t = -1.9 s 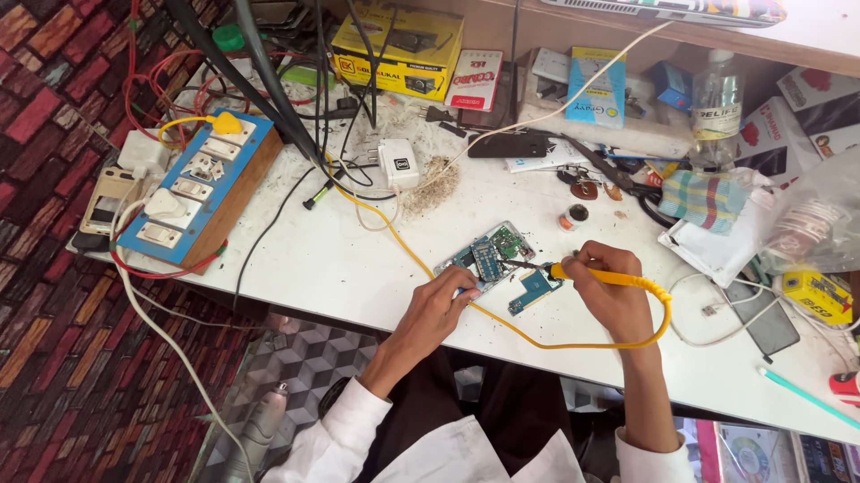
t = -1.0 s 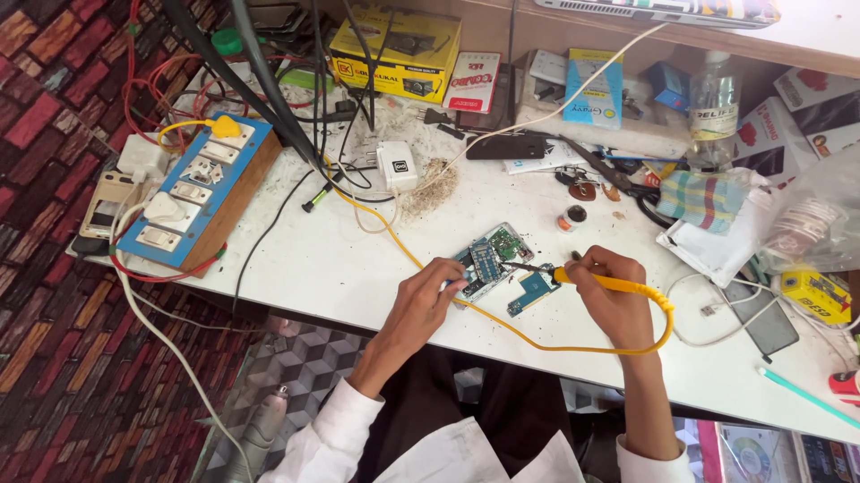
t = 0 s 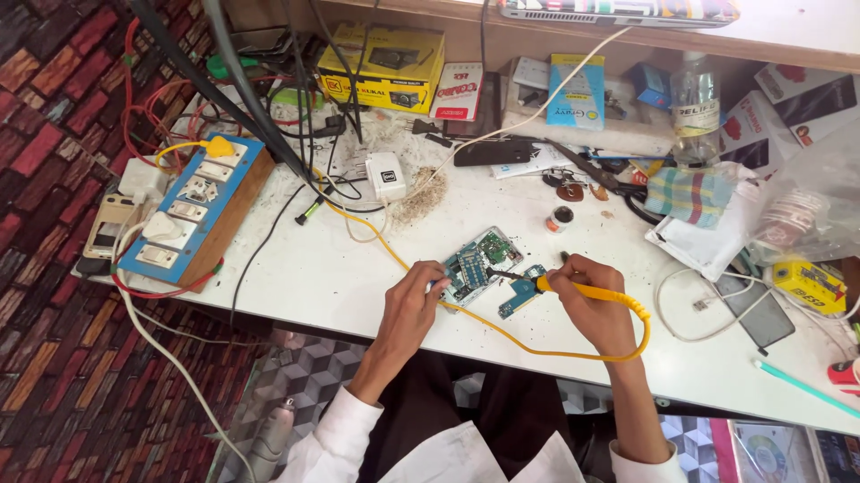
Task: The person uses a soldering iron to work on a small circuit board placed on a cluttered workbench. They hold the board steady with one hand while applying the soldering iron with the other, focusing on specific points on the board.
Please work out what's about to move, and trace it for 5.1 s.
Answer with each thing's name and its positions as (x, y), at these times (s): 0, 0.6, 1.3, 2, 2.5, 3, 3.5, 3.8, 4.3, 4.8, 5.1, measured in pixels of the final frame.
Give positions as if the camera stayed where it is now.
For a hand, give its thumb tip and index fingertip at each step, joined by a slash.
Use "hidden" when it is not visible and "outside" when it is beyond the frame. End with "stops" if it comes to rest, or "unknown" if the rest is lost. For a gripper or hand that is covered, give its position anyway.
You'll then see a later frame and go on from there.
yellow soldering iron: (564, 287) (563, 289) (560, 309) (572, 308) (567, 336) (565, 343) (549, 348) (537, 352) (551, 332) (545, 334) (550, 329)
opened phone with exposed circuit boards: (477, 266) (479, 266) (481, 265) (474, 278) (473, 285) (476, 287) (471, 289) stops
narrow blue keypad circuit board: (523, 291) (523, 291) (526, 291) (522, 299) (535, 312) stops
blue-handled tweezers: (435, 283) (440, 283) (454, 283) (435, 270) (439, 269) (437, 269) (429, 267) (427, 272) (429, 283) stops
left hand: (446, 280)/(441, 274) (453, 281)/(448, 273) (471, 281)/(464, 273) (445, 270)/(438, 267) (449, 274)/(442, 267) (443, 277)/(438, 270) (432, 272)/(428, 266) (436, 276)/(430, 269) (444, 285)/(437, 280) (448, 294)/(442, 286) (448, 292)/(440, 287)
right hand: (556, 277)/(560, 288) (554, 280)/(558, 291) (548, 296)/(556, 309) (559, 295)/(572, 309) (557, 321)/(574, 338) (558, 331)/(566, 339) (539, 336)/(546, 344) (523, 340)/(531, 348) (540, 318)/(548, 328) (532, 319)/(542, 331) (536, 313)/(546, 324)

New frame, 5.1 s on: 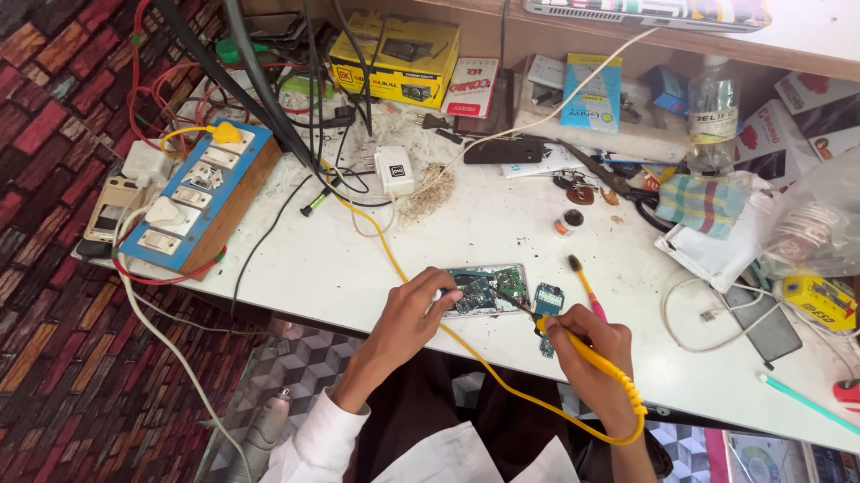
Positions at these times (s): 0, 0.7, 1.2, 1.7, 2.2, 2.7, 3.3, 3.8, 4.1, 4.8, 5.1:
blue-handled tweezers: (442, 290) (442, 289) (443, 289) (440, 282) (447, 285) (457, 277) stops
left hand: (460, 295)/(452, 289) (457, 291)/(447, 290) (458, 291)/(446, 288) (451, 290)/(431, 277) (451, 291)/(440, 276) (453, 287)/(450, 271) (453, 286)/(453, 266) stops

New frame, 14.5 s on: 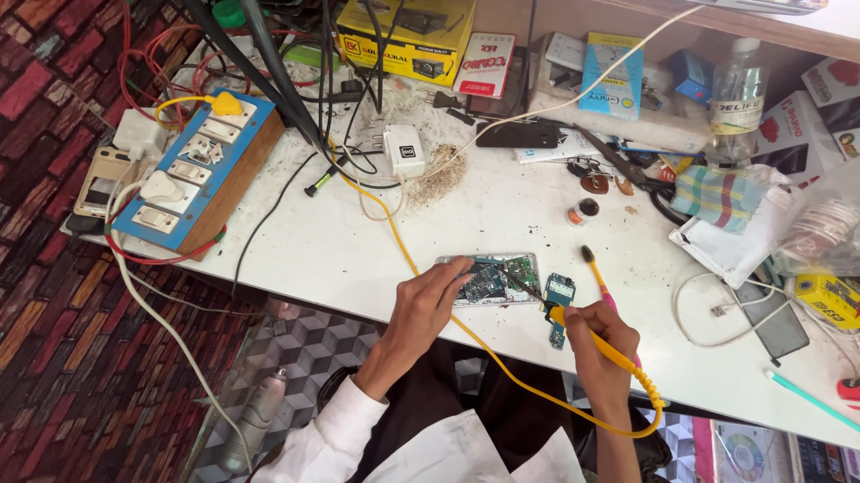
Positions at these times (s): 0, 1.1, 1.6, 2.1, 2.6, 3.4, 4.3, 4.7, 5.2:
yellow soldering iron: (575, 327) (575, 329) (575, 332) (569, 333) (573, 334) (583, 347) (580, 345) (588, 350) (586, 355)
right hand: (572, 311)/(571, 324) (572, 314)/(571, 326) (573, 316)/(574, 332) (564, 318)/(563, 333) (569, 317)/(568, 331) (579, 330)/(578, 342) (576, 329)/(574, 341) (585, 334)/(582, 347) (581, 337)/(577, 346)

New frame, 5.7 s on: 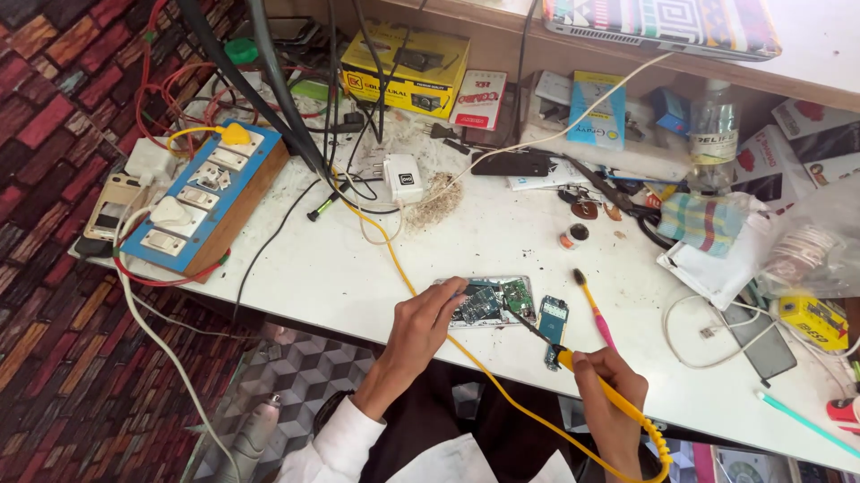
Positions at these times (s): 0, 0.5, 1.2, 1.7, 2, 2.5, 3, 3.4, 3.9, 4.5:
yellow soldering iron: (583, 374) (581, 376) (578, 371) (575, 369) (574, 372) (576, 373) (572, 368) (575, 375) (570, 369) (562, 358)
right hand: (578, 357)/(576, 369) (577, 357)/(575, 370) (573, 353)/(571, 366) (572, 352)/(570, 365) (570, 355)/(568, 366) (572, 356)/(570, 366) (567, 350)/(566, 362) (572, 358)/(571, 369) (566, 351)/(566, 364) (556, 340)/(555, 353)

